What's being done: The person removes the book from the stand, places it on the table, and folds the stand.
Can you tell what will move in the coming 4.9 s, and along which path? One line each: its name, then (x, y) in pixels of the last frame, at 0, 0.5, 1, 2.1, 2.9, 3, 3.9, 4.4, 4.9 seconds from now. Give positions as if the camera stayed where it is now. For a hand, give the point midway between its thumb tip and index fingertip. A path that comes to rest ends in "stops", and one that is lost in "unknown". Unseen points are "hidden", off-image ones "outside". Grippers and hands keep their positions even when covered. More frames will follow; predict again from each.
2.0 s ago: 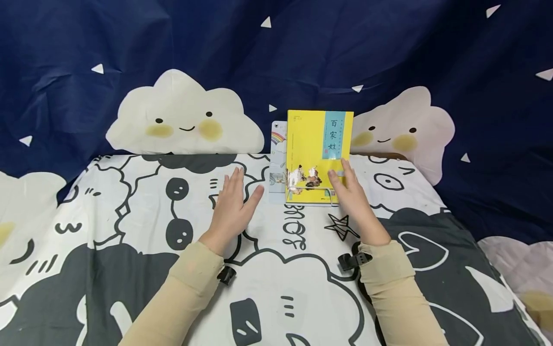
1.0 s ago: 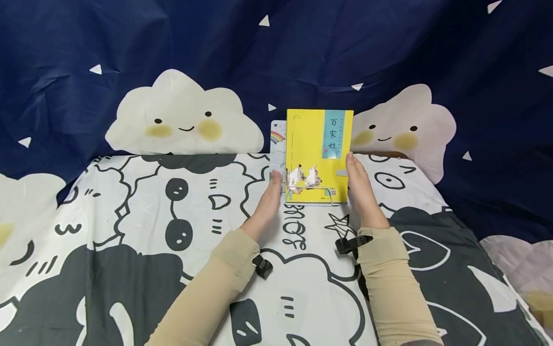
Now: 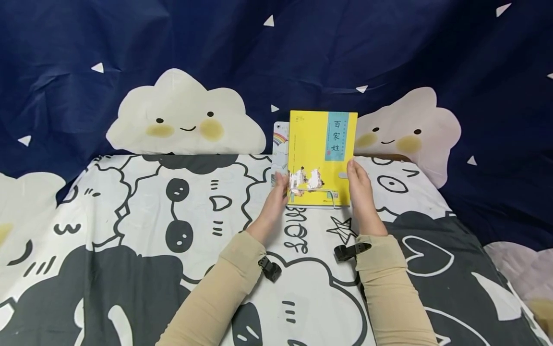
yellow book: (321, 158) (321, 158) (318, 157) (315, 156) (310, 155) (308, 154) (299, 147) (297, 142) (298, 140)
left hand: (291, 172) (291, 173) (289, 172) (288, 174) (288, 179) (286, 180) (271, 170) (271, 163) (270, 161)

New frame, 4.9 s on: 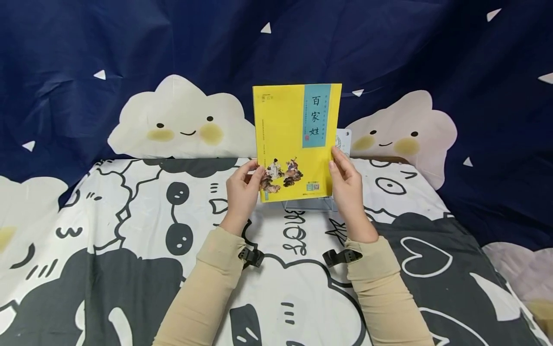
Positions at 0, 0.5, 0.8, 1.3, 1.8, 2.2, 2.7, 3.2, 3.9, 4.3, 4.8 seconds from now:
yellow book: (296, 142) (292, 147) (283, 151) (269, 159) (252, 167) (242, 173) (230, 179) (220, 183) (205, 185) (199, 189) (196, 193)
left hand: (269, 163) (262, 165) (254, 167) (238, 174) (221, 179) (211, 182) (199, 184) (191, 188) (178, 192) (172, 195) (170, 199)
right hand: (338, 154) (335, 157) (329, 160) (317, 164) (300, 172) (290, 179) (275, 189) (263, 196) (245, 195) (237, 198) (233, 200)

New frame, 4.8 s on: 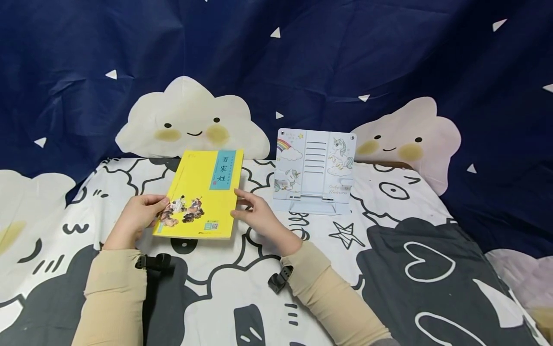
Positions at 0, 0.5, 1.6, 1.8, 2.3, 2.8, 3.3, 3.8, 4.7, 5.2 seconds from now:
yellow book: (202, 192) (202, 200) (197, 207) stops
left hand: (176, 198) (176, 205) (174, 214) (173, 213) (173, 214) (171, 211) (170, 184) (176, 172) (203, 167) (235, 174)
right hand: (239, 200) (237, 206) (232, 214) (232, 216) (231, 217) (232, 215) (244, 199) (266, 183) (318, 168) (351, 163)

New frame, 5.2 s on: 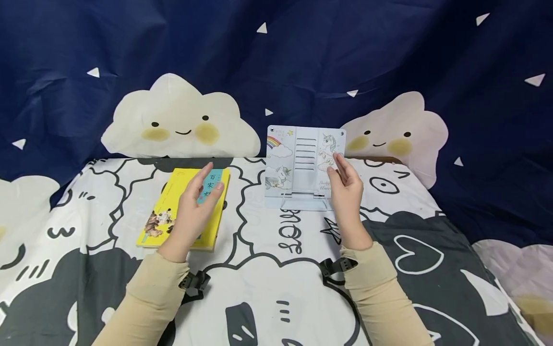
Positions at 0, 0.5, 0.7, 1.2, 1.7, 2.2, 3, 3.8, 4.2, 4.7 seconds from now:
left hand: (223, 173) (243, 172) (247, 168) (257, 167) unknown
right hand: (340, 159) (361, 161) (363, 163) (357, 169) (356, 172) (355, 174) (356, 177) (356, 182) stops

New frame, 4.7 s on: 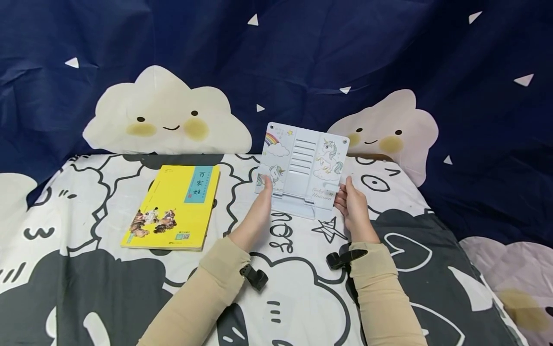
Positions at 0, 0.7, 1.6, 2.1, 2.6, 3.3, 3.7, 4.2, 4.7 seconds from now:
left hand: (276, 178) (287, 187) (280, 184) stops
right hand: (348, 181) (342, 183) (330, 187) (326, 190) (327, 194) (325, 203) (321, 206) stops

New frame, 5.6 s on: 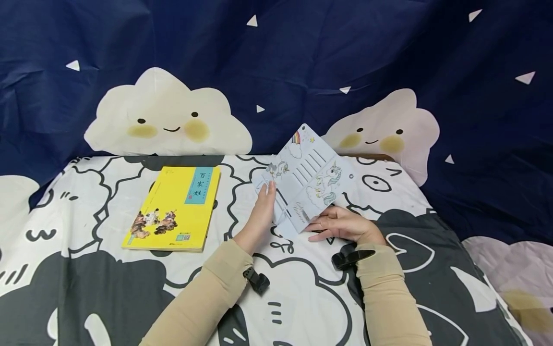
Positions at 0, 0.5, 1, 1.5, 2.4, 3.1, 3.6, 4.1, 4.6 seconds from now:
left hand: (274, 182) (271, 181) (278, 185) (276, 185) (269, 179) (266, 179) (266, 177) (286, 176) (297, 179)
right hand: (318, 223) (313, 226) (311, 222) (312, 224) (300, 232) (294, 227) (314, 212) (322, 211) (311, 211)

